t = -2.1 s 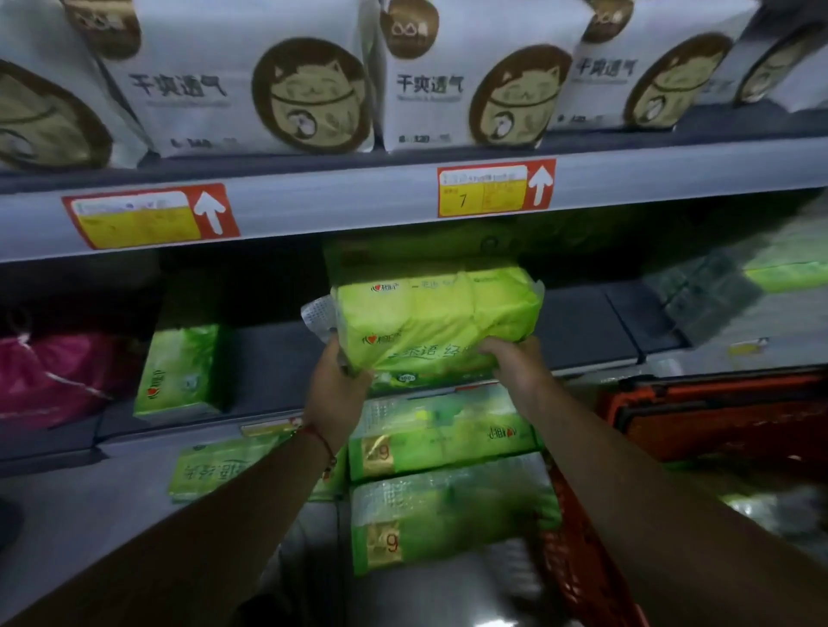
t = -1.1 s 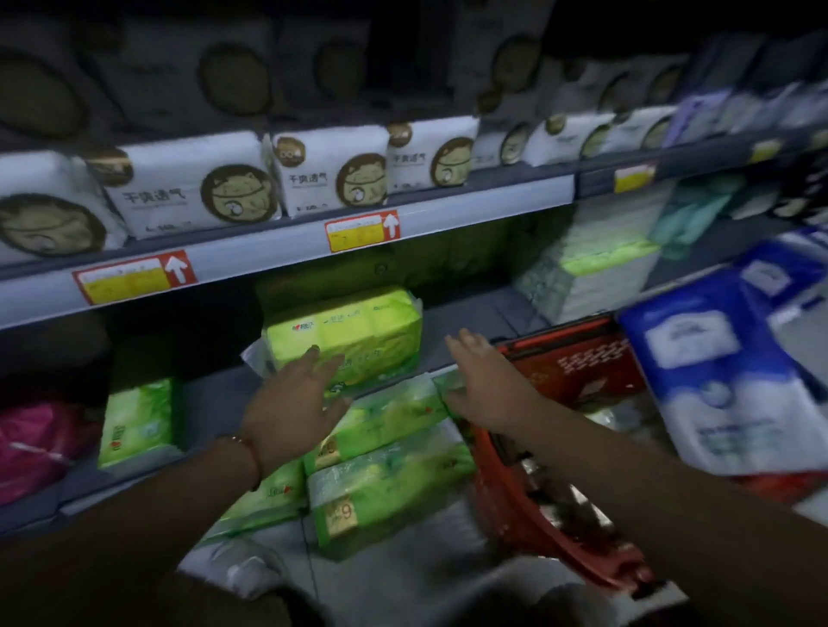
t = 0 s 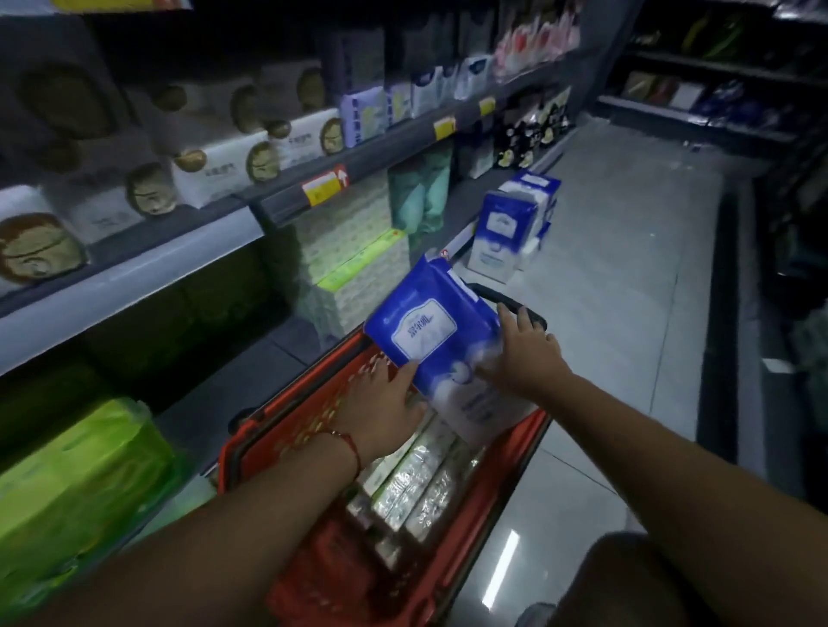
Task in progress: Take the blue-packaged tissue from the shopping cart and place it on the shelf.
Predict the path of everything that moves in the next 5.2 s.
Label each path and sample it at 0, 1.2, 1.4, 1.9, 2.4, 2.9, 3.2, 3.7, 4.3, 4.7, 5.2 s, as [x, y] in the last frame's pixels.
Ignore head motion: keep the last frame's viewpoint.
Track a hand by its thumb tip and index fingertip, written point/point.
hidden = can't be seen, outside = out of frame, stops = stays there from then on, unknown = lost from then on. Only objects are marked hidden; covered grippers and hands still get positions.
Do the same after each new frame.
blue and white tissue pack: [446, 349] outside outside outside outside outside [581, 92] [513, 133] [477, 150] stops
left hand: [429, 402]/[419, 355] outside outside outside outside [652, 9]/[629, 0] [583, 108]/[550, 112] [511, 148]/[502, 136] [483, 176]/[469, 162] [490, 178]/[469, 162] [487, 188]/[481, 166]
right hand: [465, 363]/[499, 303] outside outside outside outside [659, 2]/[648, 30] [578, 84]/[566, 116] [524, 139]/[516, 133] [495, 171]/[480, 161] [497, 168]/[490, 154] [493, 179]/[480, 177]

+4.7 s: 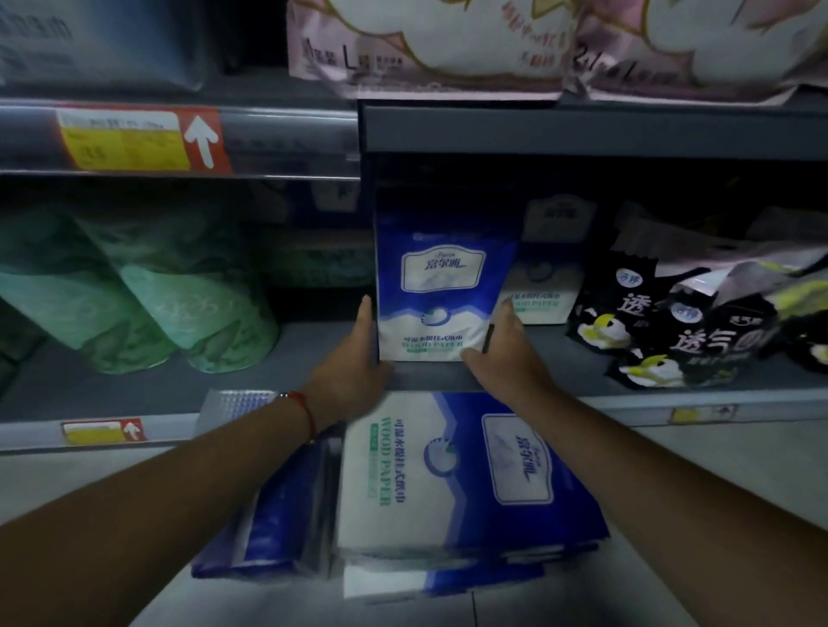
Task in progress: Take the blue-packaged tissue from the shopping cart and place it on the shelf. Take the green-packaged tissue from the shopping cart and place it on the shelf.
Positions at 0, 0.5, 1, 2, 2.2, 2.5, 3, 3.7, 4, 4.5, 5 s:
blue and white tissue pack: [442, 282] [440, 272] [436, 258] [443, 252] [433, 249] hidden hidden hidden hidden hidden hidden
left hand: [392, 361]/[369, 292] [390, 373]/[423, 317] [387, 359]/[415, 321] [397, 352]/[410, 313] [365, 373]/[364, 325] outside unknown
right hand: [464, 350]/[498, 304] [444, 365]/[428, 336] [440, 374]/[435, 328] [445, 357]/[443, 316] [400, 366]/[402, 315] outside unknown

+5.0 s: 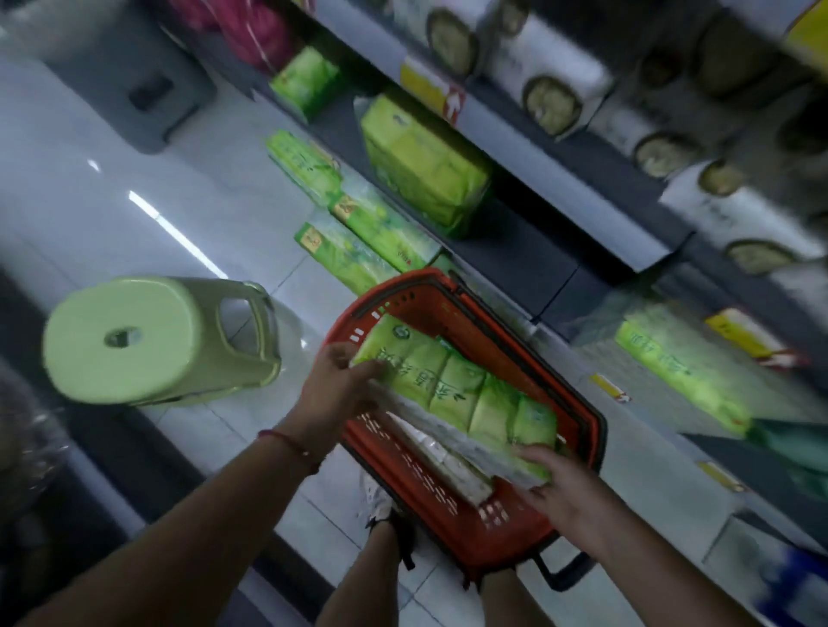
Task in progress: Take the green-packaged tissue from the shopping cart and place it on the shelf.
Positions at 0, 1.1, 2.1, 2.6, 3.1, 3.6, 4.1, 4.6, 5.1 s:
slim green tissue pack: [455, 398] outside [243, 78] [258, 81] [287, 65] [303, 55] [302, 76] stops
slim green tissue pack: [446, 459] [446, 459] [446, 459] [446, 459] [446, 459] [446, 459] [446, 459] [446, 459] [442, 429]
left hand: [384, 368]/[377, 363] outside [200, 105]/[218, 81] [226, 124]/[246, 90] [260, 101]/[273, 76] [270, 95]/[283, 69] [266, 129]/[290, 89] [319, 255]/[362, 232] [364, 326]/[409, 322]
right hand: [509, 447]/[509, 436] outside [230, 115]/[252, 103] [245, 106]/[261, 111] [258, 117]/[279, 85] [280, 126]/[291, 75] [302, 165]/[320, 119] [379, 328]/[409, 337] [400, 382]/[411, 413]

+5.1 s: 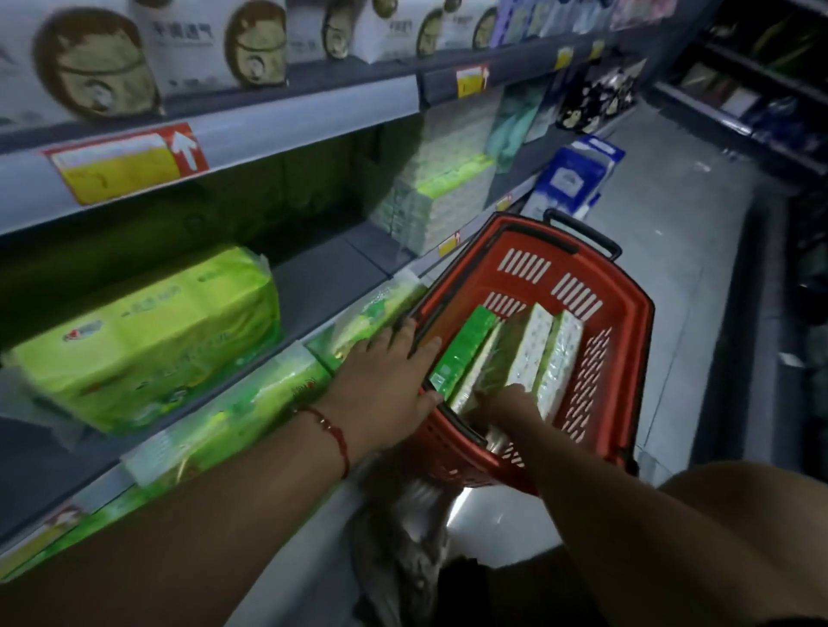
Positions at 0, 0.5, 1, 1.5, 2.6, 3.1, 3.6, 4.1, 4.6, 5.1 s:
slim green tissue pack: [517, 359] [514, 362] [523, 362] [271, 466] outside outside outside outside outside outside
left hand: [443, 390]/[440, 325] [417, 392]/[414, 329] [356, 415]/[347, 331] [212, 556]/[140, 370] outside outside outside outside outside outside
right hand: [472, 402]/[501, 397] [481, 392]/[529, 393] [545, 340]/[537, 350] [333, 389]/[323, 388] outside outside outside outside outside outside

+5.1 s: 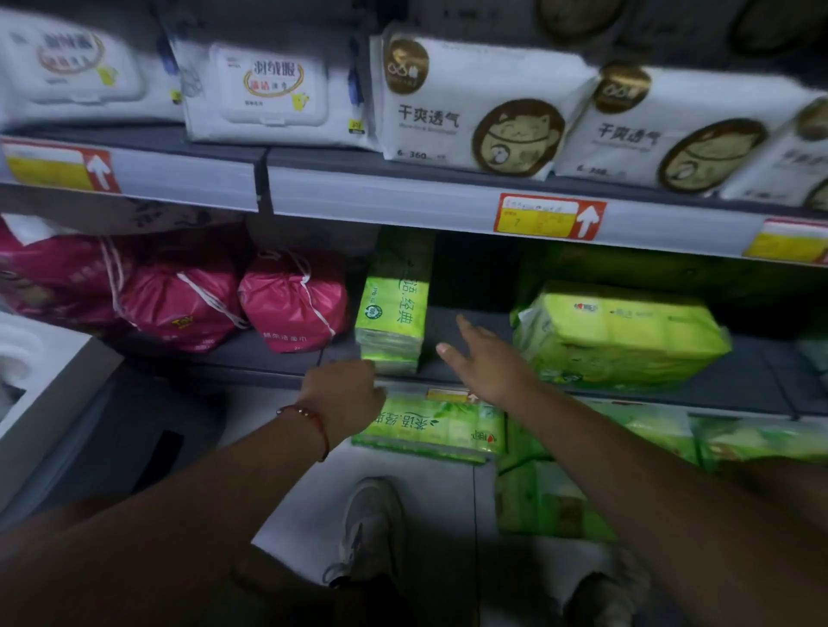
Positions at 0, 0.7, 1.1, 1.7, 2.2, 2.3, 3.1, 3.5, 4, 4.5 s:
slim green tissue pack: hidden outside outside outside outside outside outside outside outside [463, 383]
left hand: [384, 384]/[371, 366] outside outside outside outside outside outside outside [764, 582]/[778, 471] [442, 461]/[442, 385]
right hand: [439, 342]/[461, 309] [795, 487]/outside outside outside outside outside outside outside outside/[803, 498] [483, 430]/[486, 383]

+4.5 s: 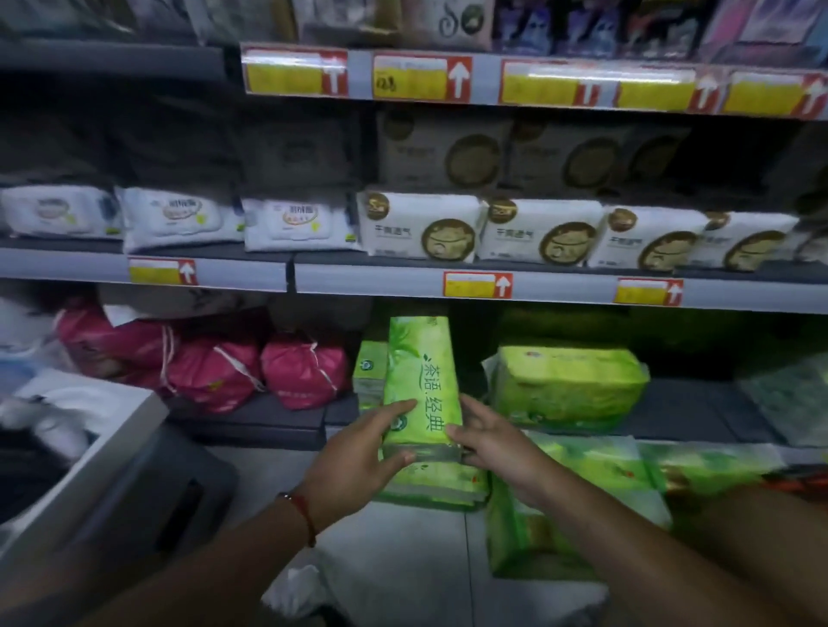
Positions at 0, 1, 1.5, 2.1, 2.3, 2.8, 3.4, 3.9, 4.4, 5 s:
slim green tissue pack: [422, 384] [379, 336] [384, 333] [392, 348] [392, 348] hidden hidden hidden hidden hidden
left hand: [416, 452]/[413, 397] [365, 373]/[369, 345] [371, 365]/[373, 338] [480, 406]/[469, 361] [587, 449]/[576, 393] outside outside outside/[809, 538] outside/[811, 541] outside
right hand: [443, 427]/[444, 394] [403, 373]/[394, 346] [405, 370]/[396, 340] [509, 412]/[508, 369] [613, 456]/[620, 407] outside outside unknown

